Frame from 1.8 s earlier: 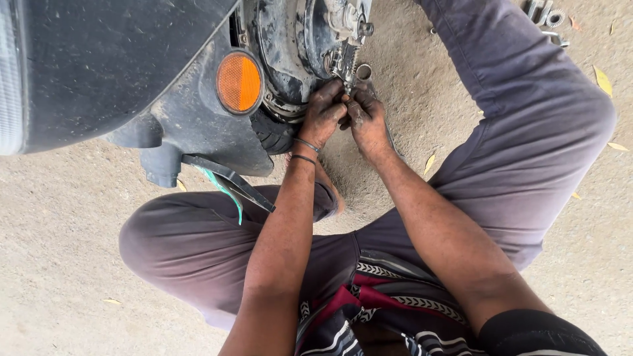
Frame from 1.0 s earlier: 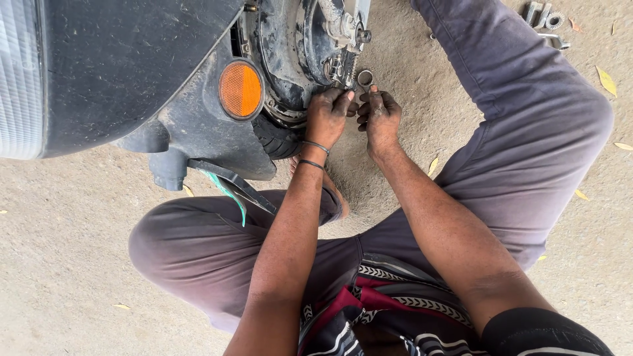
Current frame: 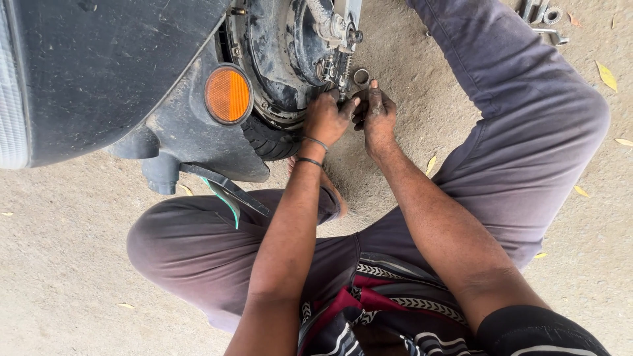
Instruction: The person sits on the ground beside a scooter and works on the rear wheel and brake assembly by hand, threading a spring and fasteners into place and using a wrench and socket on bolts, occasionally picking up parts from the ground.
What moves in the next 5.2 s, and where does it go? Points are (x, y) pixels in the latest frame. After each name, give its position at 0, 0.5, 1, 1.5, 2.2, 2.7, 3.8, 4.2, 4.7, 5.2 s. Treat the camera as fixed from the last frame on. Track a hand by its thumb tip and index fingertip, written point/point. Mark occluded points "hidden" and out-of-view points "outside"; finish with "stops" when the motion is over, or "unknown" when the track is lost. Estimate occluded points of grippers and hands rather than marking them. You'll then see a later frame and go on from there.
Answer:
right hand: (374, 82)/(359, 99) (373, 81)/(355, 101) (373, 81)/(356, 101) (374, 76)/(354, 92) (384, 67)/(349, 86) (382, 68)/(353, 86) (380, 66)/(354, 87) (386, 66)/(362, 90) (364, 77)/(354, 89) (354, 85)/(350, 85)

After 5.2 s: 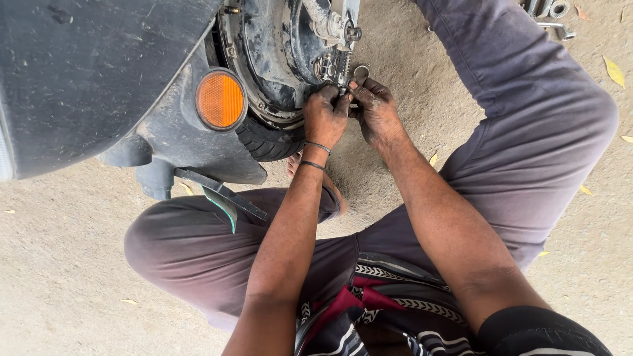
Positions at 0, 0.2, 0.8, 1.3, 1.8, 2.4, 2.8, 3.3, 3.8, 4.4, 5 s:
right hand: (353, 82)/(349, 83) (353, 82)/(350, 84) (367, 73)/(358, 84) (368, 75)/(360, 85) (361, 77)/(355, 88) (361, 77)/(355, 89) (361, 78)/(356, 90) (358, 79)/(355, 91) (358, 80)/(355, 91) (358, 78)/(355, 92) outside

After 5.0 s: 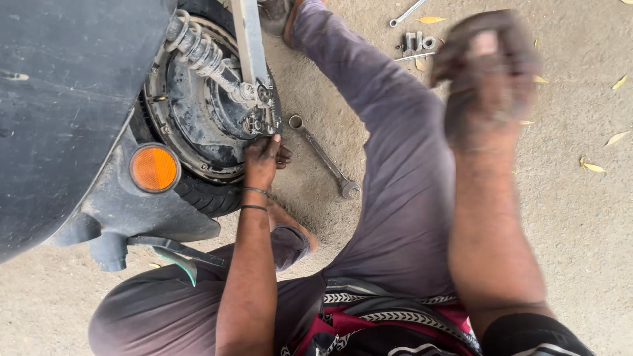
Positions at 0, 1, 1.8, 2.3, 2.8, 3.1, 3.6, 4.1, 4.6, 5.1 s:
metal axle adjuster bracket: (413, 42) hidden (440, 36) (305, 123) (274, 124) (265, 116) (269, 111) stops
left hand: (279, 135)/(283, 144) (284, 148)/(291, 152) (317, 140)/(310, 139) (310, 146)/(287, 114) (281, 125)/(273, 123) (275, 120)/(265, 120) (273, 125)/(257, 114) (275, 125)/(261, 115) (265, 127)/(258, 115) (259, 122)/(248, 112)
right hand: (466, 55)/(455, 57) (408, 40)/(409, 30) (466, 33)/(434, 39) (309, 130)/(312, 127) (307, 123)/(302, 115) (292, 138)/(288, 130) (284, 129)/(281, 123) (281, 126)/(277, 122) (278, 126)/(279, 122) (275, 124)/(283, 125)

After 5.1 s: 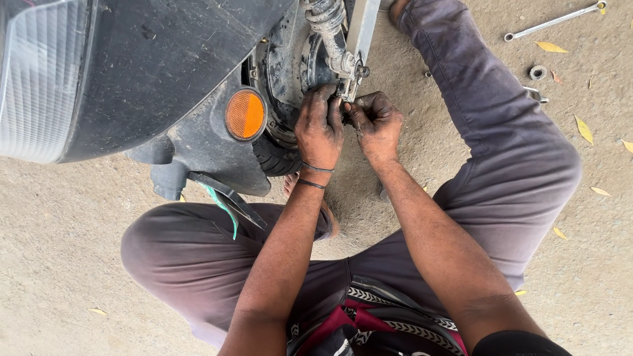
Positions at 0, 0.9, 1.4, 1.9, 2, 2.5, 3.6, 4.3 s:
large combination wrench: (382, 190) (382, 190) (382, 190) (382, 190) (382, 190) (382, 190) (380, 144) outside
left hand: (338, 100)/(332, 86) (336, 97)/(329, 82) (333, 100)/(328, 89) (334, 101)/(331, 88) (336, 104)/(333, 89) (339, 102)/(332, 89) (332, 128)/(326, 110) (373, 150)/(365, 136)
right hand: (349, 105)/(357, 110) (343, 108)/(365, 74) (346, 115)/(361, 83) (354, 108)/(365, 84) (367, 102)/(373, 88) (607, 77)/(590, 77) (391, 192)/(402, 178) (622, 192)/(626, 204)

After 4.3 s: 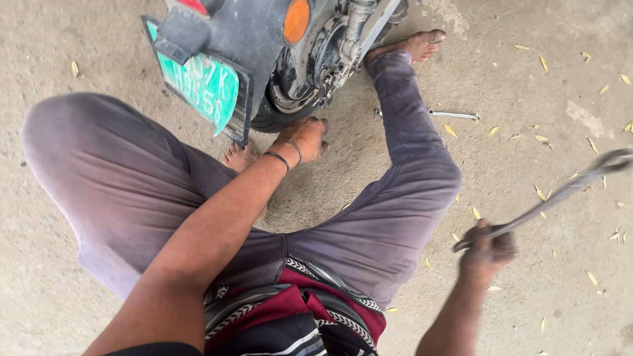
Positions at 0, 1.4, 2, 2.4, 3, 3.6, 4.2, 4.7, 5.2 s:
large combination wrench: (542, 206) (345, 130) (346, 113) (342, 122) (323, 162) stops
left hand: (325, 148)/(322, 135) (291, 179)/(285, 169) (290, 177)/(284, 165) (287, 176)/(281, 165) (280, 174)/(279, 160) (288, 196)/(291, 186) (284, 194)/(283, 183) (280, 193)/(281, 180) (283, 177)/(287, 164)
right hand: (480, 222)/(480, 232) (340, 133)/(345, 139) (341, 128)/(348, 141) (338, 126)/(342, 132) (332, 141)/(338, 141) (499, 179)/(489, 185) (415, 136)/(424, 135) (446, 133)/(447, 138) (403, 67)/(393, 67)

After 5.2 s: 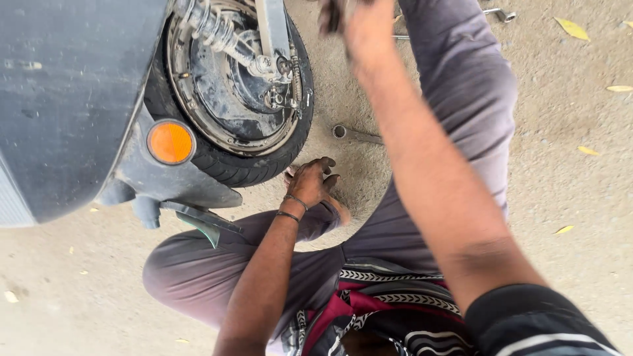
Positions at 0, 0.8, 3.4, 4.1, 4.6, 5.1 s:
thick round metal washer: hidden (288, 74) (272, 88) (281, 83) stops
left hand: (335, 179)/(331, 164) (264, 104)/(254, 94) unknown
right hand: (332, 2)/(326, 9) (285, 80)/(279, 73) (269, 97)/(264, 91) (282, 89)/(278, 96) (281, 85)/(281, 100) (286, 88)/(283, 92)

